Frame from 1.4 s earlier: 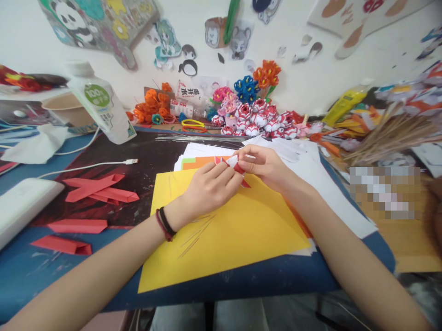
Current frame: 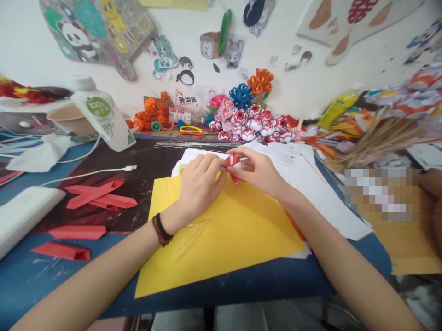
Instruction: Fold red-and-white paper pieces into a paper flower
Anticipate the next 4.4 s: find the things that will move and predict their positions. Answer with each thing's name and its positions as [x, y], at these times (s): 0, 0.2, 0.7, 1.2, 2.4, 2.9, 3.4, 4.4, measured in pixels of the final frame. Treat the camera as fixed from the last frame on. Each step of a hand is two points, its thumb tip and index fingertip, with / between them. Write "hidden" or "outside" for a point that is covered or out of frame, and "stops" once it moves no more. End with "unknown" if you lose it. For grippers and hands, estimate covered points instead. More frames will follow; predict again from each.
red-and-white paper flower: [234, 163] [236, 164] [232, 162] [224, 160] [218, 161] [222, 160] [225, 162] [222, 161]
left hand: [223, 169]/[225, 167] [228, 173]/[229, 168] [229, 175]/[239, 166] [219, 165]/[224, 161] [226, 173]/[220, 183] [227, 168]/[224, 171] [227, 170]/[225, 167] [222, 171]/[221, 178]
right hand: [228, 169]/[228, 155] [228, 168]/[229, 155] [230, 164]/[225, 155] [231, 163]/[228, 154] [229, 171]/[226, 172] [231, 168]/[227, 168] [232, 170]/[226, 170] [236, 190]/[221, 186]

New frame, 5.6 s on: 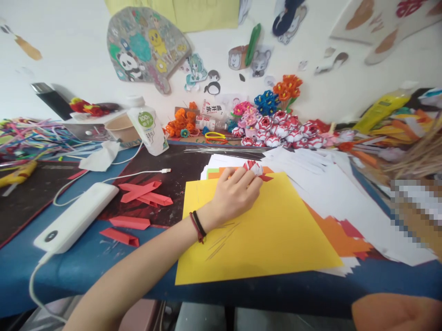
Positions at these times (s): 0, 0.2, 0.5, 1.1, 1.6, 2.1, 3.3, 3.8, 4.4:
red-and-white paper flower: [254, 169] [253, 169] [245, 162] [255, 165] [255, 168] [254, 167] [254, 169] [256, 167] [258, 171]
left hand: [256, 182]/[255, 187] [254, 179]/[253, 184] [246, 168]/[246, 173] [255, 177]/[254, 180] [256, 180]/[254, 185] [253, 179]/[252, 185] [252, 181]/[250, 189] [256, 180]/[252, 182] [256, 178]/[256, 180]

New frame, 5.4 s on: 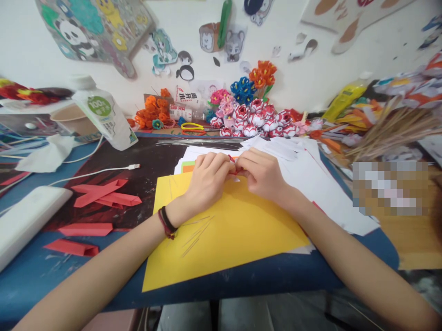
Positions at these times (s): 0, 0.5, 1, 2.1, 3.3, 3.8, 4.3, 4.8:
left hand: [235, 171]/[231, 173] [234, 169]/[228, 164] [224, 169]/[221, 176] [226, 172]/[225, 177] [227, 173]/[226, 179] [228, 175]/[225, 180] [222, 165]/[219, 170] [224, 162]/[222, 159]
right hand: [241, 167]/[240, 175] [241, 165]/[239, 168] [236, 166]/[237, 170] [238, 160]/[240, 164] [236, 161]/[240, 162] [233, 166]/[238, 148] [233, 168]/[232, 163] [235, 165]/[234, 164]

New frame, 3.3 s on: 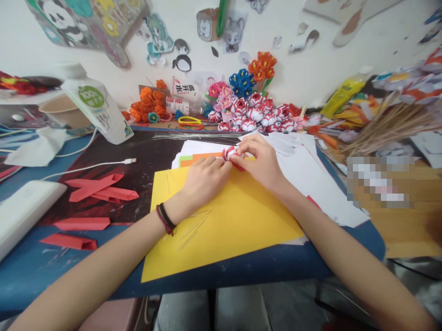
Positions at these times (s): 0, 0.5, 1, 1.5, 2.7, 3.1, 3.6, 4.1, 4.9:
left hand: [224, 168]/[223, 174] [226, 169]/[223, 175] [220, 160]/[217, 165] [221, 157]/[220, 154] [228, 164]/[227, 160] [228, 165]/[228, 160] stops
right hand: [234, 156]/[238, 157] [231, 161]/[236, 143] [231, 163]/[230, 158] [232, 160]/[232, 159] [231, 163]/[224, 156] [233, 161]/[224, 158] [233, 161]/[224, 158] [234, 161]/[225, 158] [231, 165]/[228, 160]

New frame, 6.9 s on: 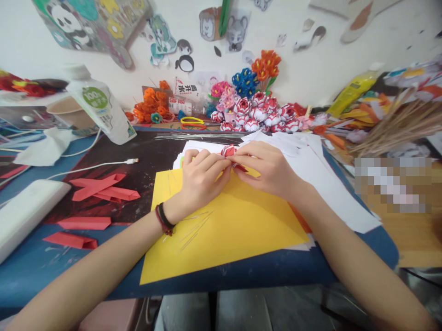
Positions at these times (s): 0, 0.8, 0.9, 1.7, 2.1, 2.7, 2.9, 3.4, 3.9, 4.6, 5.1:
red-and-white paper flower: [229, 154] [228, 153] [229, 153] [227, 150] [229, 152] [230, 156] [231, 154] [229, 153] [232, 155] [235, 161] [233, 156]
left hand: [229, 165]/[231, 165] [227, 164]/[230, 165] [227, 164]/[230, 164] [225, 163]/[229, 163] [227, 164]/[231, 165] [228, 168]/[226, 175] [228, 166]/[229, 169] [228, 164]/[227, 166] [232, 164]/[229, 164] [231, 164]/[231, 165] [231, 160]/[229, 159]
right hand: [239, 167]/[229, 165] [238, 165]/[229, 162] [239, 162]/[230, 161] [236, 162]/[239, 173] [237, 162]/[240, 173] [241, 166]/[241, 178] [245, 164]/[240, 174] [241, 161]/[234, 166] [243, 159]/[239, 167] [246, 160]/[241, 167] [232, 159]/[239, 163]

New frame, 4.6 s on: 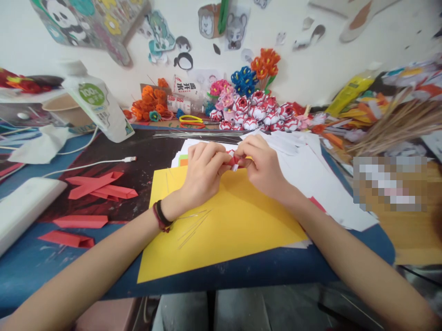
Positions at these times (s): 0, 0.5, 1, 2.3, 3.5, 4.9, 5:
red-and-white paper flower: [233, 159] [231, 154] [231, 155] [235, 146] [230, 152] [233, 153] [233, 154]
left hand: [230, 162]/[230, 163] [230, 158]/[227, 157] [229, 158]/[227, 158] [231, 161]/[227, 152] [224, 166]/[226, 168] [228, 168]/[228, 172] [228, 168]/[227, 172]
right hand: [245, 158]/[240, 165] [231, 158]/[238, 161] [229, 163]/[238, 164] [237, 154]/[240, 155] [233, 156]/[235, 162] [236, 155]/[241, 161] [236, 155]/[242, 161]

